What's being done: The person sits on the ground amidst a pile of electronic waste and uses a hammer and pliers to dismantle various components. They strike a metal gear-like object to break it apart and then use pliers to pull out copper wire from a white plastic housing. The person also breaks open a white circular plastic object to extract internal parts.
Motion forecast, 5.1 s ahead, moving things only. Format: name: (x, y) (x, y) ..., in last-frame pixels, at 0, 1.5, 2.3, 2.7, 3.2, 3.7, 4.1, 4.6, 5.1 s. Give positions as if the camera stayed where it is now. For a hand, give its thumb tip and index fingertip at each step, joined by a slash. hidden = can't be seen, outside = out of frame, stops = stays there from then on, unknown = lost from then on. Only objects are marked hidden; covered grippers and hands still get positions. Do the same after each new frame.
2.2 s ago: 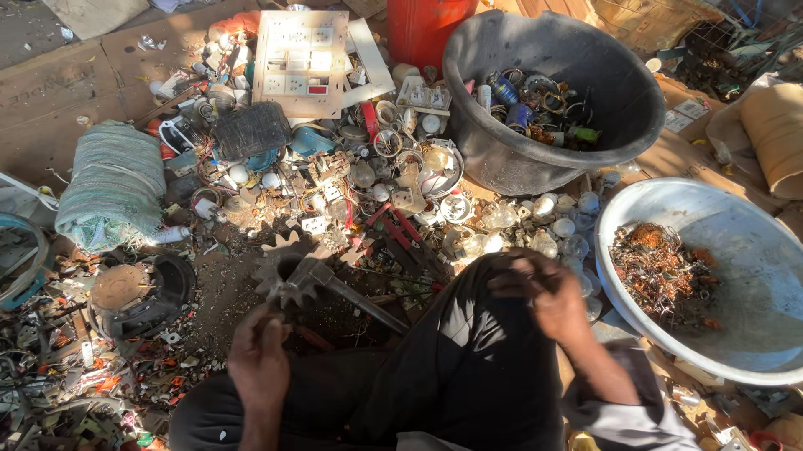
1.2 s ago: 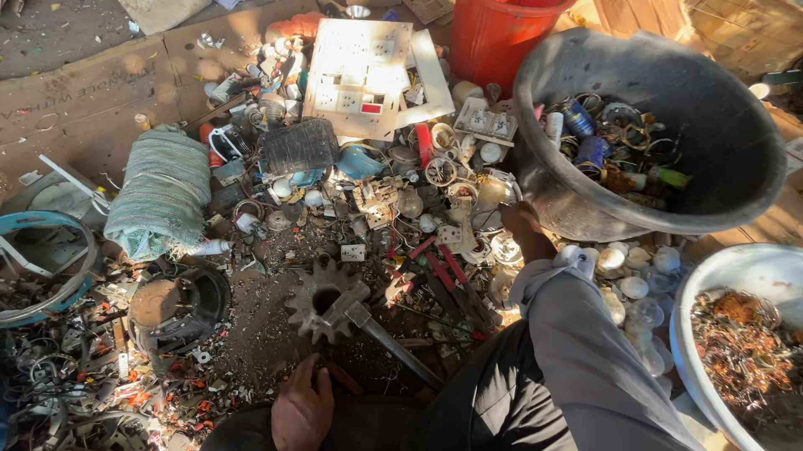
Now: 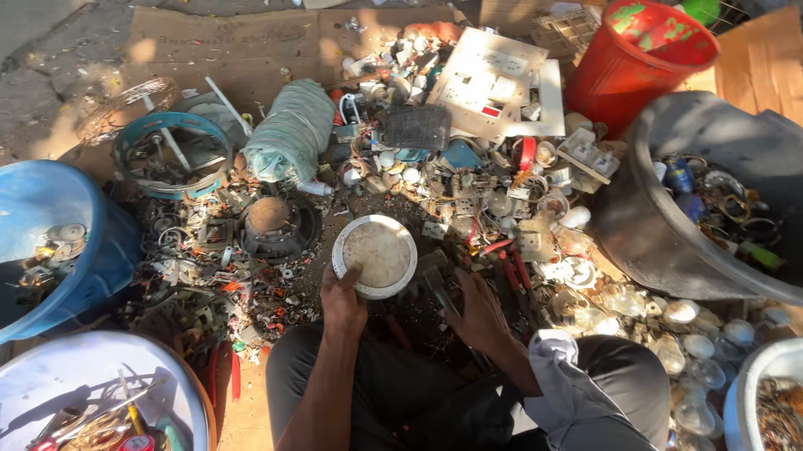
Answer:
round white plastic light housing: (374, 256) (391, 236) (410, 266) (409, 265) (413, 265) (413, 268) (359, 257) (404, 254) (420, 289)
metal hammer: (450, 304) (463, 283) (455, 268) (444, 258) (451, 264) (459, 263) (468, 286) (473, 305) (473, 305)
left hand: (362, 266)/(353, 252) (369, 241)/(361, 239) (420, 311)/(379, 255) (423, 305)/(379, 252) (425, 298)/(382, 251) (400, 275)/(372, 249) (330, 260)/(322, 250) (385, 275)/(384, 261) (435, 320)/(429, 301)
right hand: (443, 311)/(451, 281) (449, 285)/(456, 280) (448, 295)/(459, 275) (445, 287)/(452, 274) (446, 290)/(455, 280) (460, 279)/(462, 290) (457, 294)/(461, 305) (456, 278)/(451, 274) (453, 290)/(447, 288)

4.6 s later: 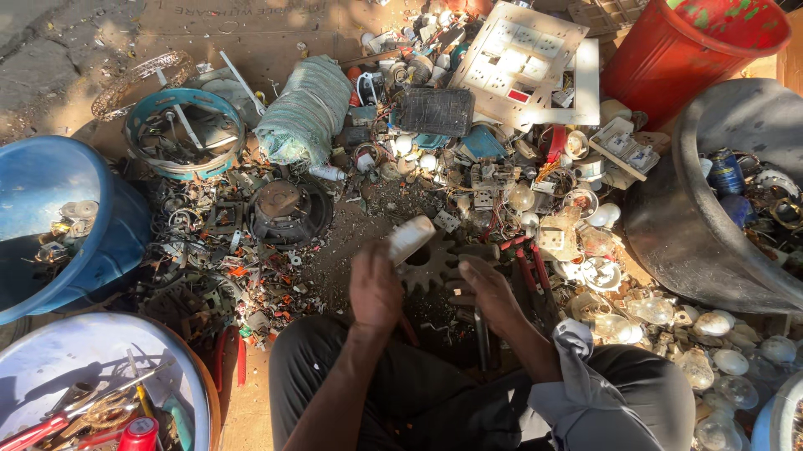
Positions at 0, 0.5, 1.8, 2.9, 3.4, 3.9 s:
round white plastic light housing: (408, 241) (424, 276) (420, 276) (416, 277) (420, 270) (424, 267)
white backing disc with brown underside: hidden (424, 273) (421, 274) (377, 266) (393, 257) (389, 250)
left hand: (388, 261)/(387, 247) (440, 310)/(434, 289) (425, 274)/(420, 271) (336, 244)/(344, 242) (371, 253)/(376, 255) (382, 260)/(376, 259)
right hand: (464, 265)/(458, 260) (461, 276)/(454, 274) (460, 267)/(448, 272) (452, 272)/(441, 276) (456, 265)/(446, 270) (448, 283)/(445, 268)

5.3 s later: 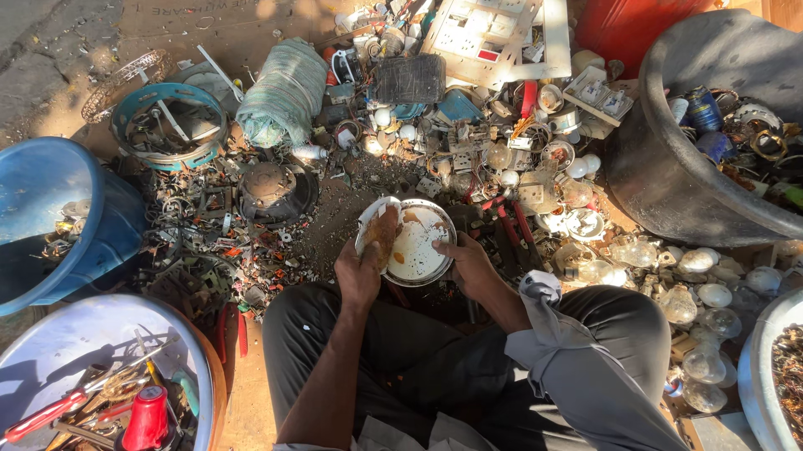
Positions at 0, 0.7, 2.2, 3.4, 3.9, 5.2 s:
stained white plastic disc: (418, 244) (417, 251) (413, 243) (411, 240) (409, 239) (385, 228)
left hand: (372, 243)/(370, 238) (375, 245)/(370, 240) (383, 248)/(379, 238) (385, 247)/(380, 235) (390, 246)/(381, 238) (376, 244)/(377, 245)
right hand: (436, 244)/(436, 235) (435, 265)/(440, 236) (417, 264)/(441, 230) (417, 256)/(430, 208) (419, 232)/(422, 222) (443, 276)/(437, 254)

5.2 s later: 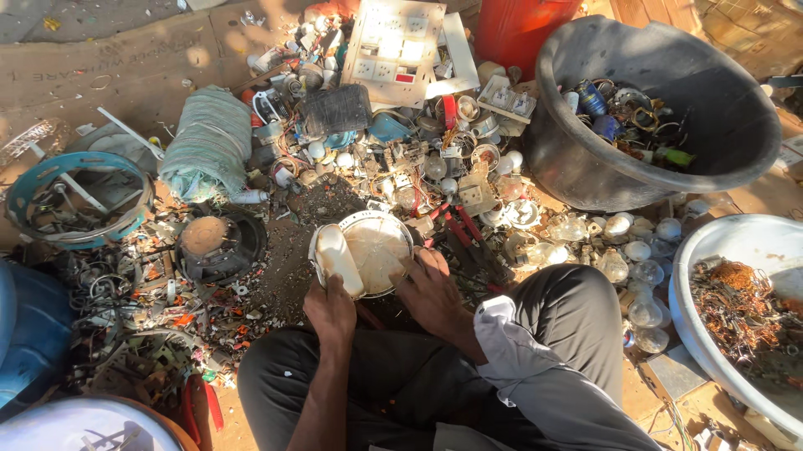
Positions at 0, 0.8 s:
round white plastic light housing: (374, 253) (380, 285)
white backing disc with brown underside: (321, 257) (309, 294)
stained white plastic disc: (339, 259) (334, 291)
left hand: (334, 277)/(334, 277) (319, 313)/(328, 295)
right hand: (404, 293)/(394, 273) (409, 320)/(406, 316)

